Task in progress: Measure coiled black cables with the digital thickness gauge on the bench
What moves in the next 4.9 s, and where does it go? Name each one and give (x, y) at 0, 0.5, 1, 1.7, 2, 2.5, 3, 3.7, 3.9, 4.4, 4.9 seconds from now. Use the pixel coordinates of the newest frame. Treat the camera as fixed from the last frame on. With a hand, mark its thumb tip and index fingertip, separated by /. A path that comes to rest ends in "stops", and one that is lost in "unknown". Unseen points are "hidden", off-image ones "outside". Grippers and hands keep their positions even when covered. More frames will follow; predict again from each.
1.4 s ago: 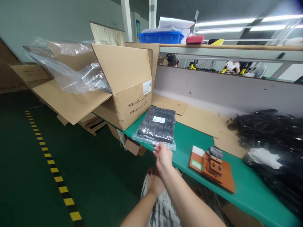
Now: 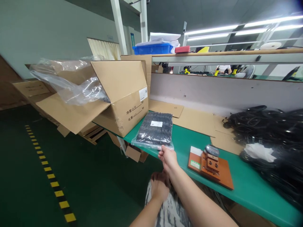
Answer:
clear bag of coiled black cables: (155, 131) (155, 130) (155, 131) (158, 130) (159, 130) (163, 136) (168, 142) stops
left hand: (165, 180)/(166, 173) (167, 180)/(168, 176) (166, 180)/(167, 178) (161, 147)/(162, 151) (164, 144)/(165, 151) (162, 152)/(157, 158) (163, 162)/(160, 167) (165, 160)/(162, 167) (156, 160)/(153, 166) (146, 159)/(145, 166) (151, 159)/(151, 167)
right hand: (162, 144)/(161, 147) (167, 145)/(166, 148) (169, 147)/(167, 150) (170, 146)/(169, 149) (171, 146)/(169, 149) (176, 154)/(173, 161) (180, 171)/(173, 174) (183, 162)/(183, 173) (186, 164)/(184, 174) (185, 165)/(183, 175) (180, 165)/(177, 173)

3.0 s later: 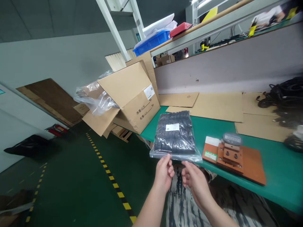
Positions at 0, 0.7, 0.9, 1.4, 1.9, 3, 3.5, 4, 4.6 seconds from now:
left hand: (170, 153)/(171, 158) (173, 152)/(172, 158) (164, 152)/(163, 157) (155, 151)/(157, 157) (159, 151)/(162, 158) (155, 151)/(160, 158) (150, 153)/(154, 158) (152, 155)/(153, 160) (151, 154)/(154, 153)
right hand: (185, 161)/(182, 164) (190, 153)/(192, 164) (193, 154)/(194, 164) (192, 155)/(193, 165) (185, 156)/(187, 163) (193, 155)/(192, 164) (194, 159)/(195, 163) (193, 160)/(194, 164) (193, 164)/(194, 169)

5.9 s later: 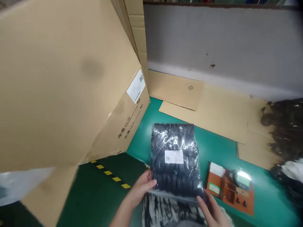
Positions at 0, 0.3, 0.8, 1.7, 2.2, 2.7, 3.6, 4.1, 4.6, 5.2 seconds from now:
clear bag of coiled black cables: (176, 161) (175, 160) (167, 174) (175, 158) (197, 63) (187, 65) (180, 69) (151, 93) stops
left hand: (158, 181)/(160, 170) (162, 178)/(163, 171) (154, 179)/(158, 173) (157, 168)/(160, 158) (184, 92)/(181, 94) (188, 86)/(191, 88) unknown

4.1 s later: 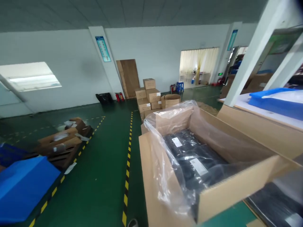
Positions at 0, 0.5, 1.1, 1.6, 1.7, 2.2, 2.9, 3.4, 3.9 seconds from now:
clear bag of coiled black cables: (203, 166) (203, 166) (203, 166) (195, 164) (196, 163) (197, 166) (193, 161) (195, 162) (191, 161)

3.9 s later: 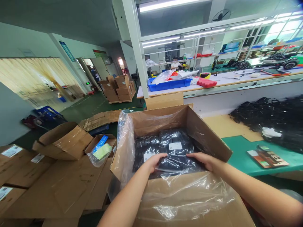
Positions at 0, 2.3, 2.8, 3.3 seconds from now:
clear bag of coiled black cables: (176, 153) hidden hidden (224, 151)

